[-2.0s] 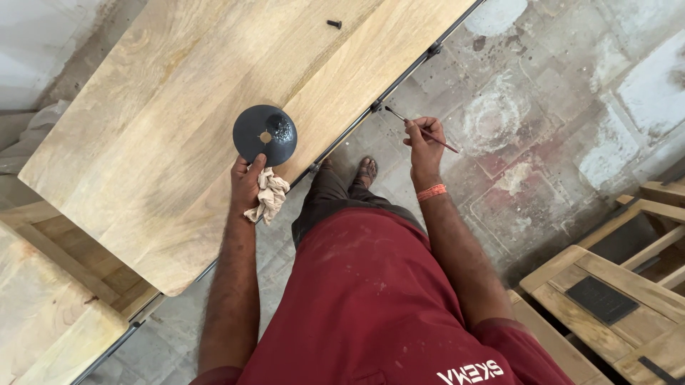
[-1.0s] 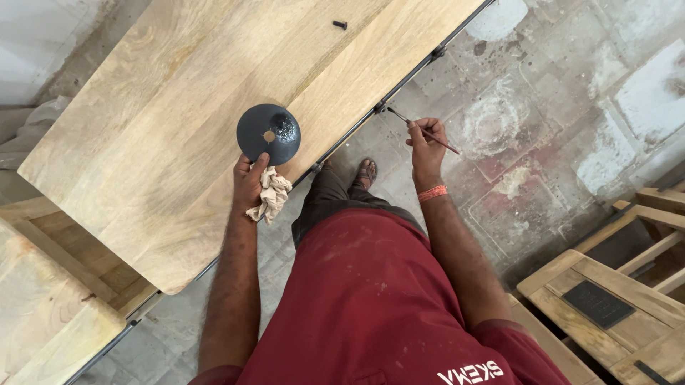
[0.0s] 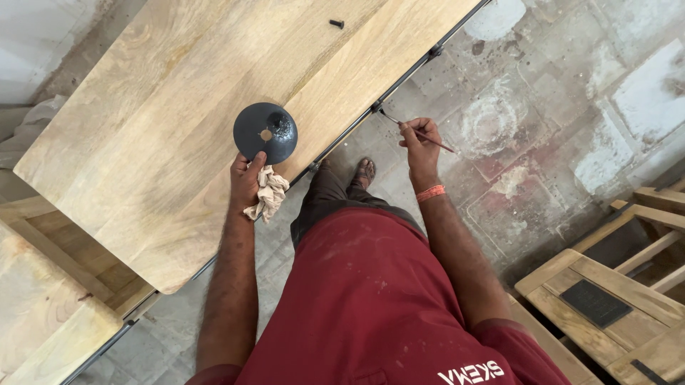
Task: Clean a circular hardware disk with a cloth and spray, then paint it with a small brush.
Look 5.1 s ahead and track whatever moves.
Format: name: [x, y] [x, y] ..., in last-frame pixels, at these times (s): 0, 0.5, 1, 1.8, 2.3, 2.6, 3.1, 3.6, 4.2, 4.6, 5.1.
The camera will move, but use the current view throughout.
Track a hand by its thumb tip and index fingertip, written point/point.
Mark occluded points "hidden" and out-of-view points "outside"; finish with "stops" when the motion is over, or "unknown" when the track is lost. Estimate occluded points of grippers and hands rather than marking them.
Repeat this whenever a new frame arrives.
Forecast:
dark gray metal disk: [265, 134] [268, 133] [324, 143] [246, 158] [229, 167] stops
crumpled beige cloth: [269, 194] [273, 192] [308, 209] [237, 221] [221, 223] stops
small red-handled paintbrush: [415, 132] [433, 148] [387, 166] [373, 187] [362, 196] [358, 194] [355, 191] stops
left hand: [262, 153]/[262, 148] [266, 152]/[266, 145] [312, 164]/[316, 157] [239, 178]/[243, 171] [220, 185]/[224, 178] stops
right hand: [405, 124]/[411, 125] [422, 141]/[427, 141] [369, 159]/[373, 154] [355, 183]/[358, 178] [352, 189]/[355, 189] [348, 186]/[351, 186] [345, 184]/[348, 183] [341, 185]/[344, 183] stops

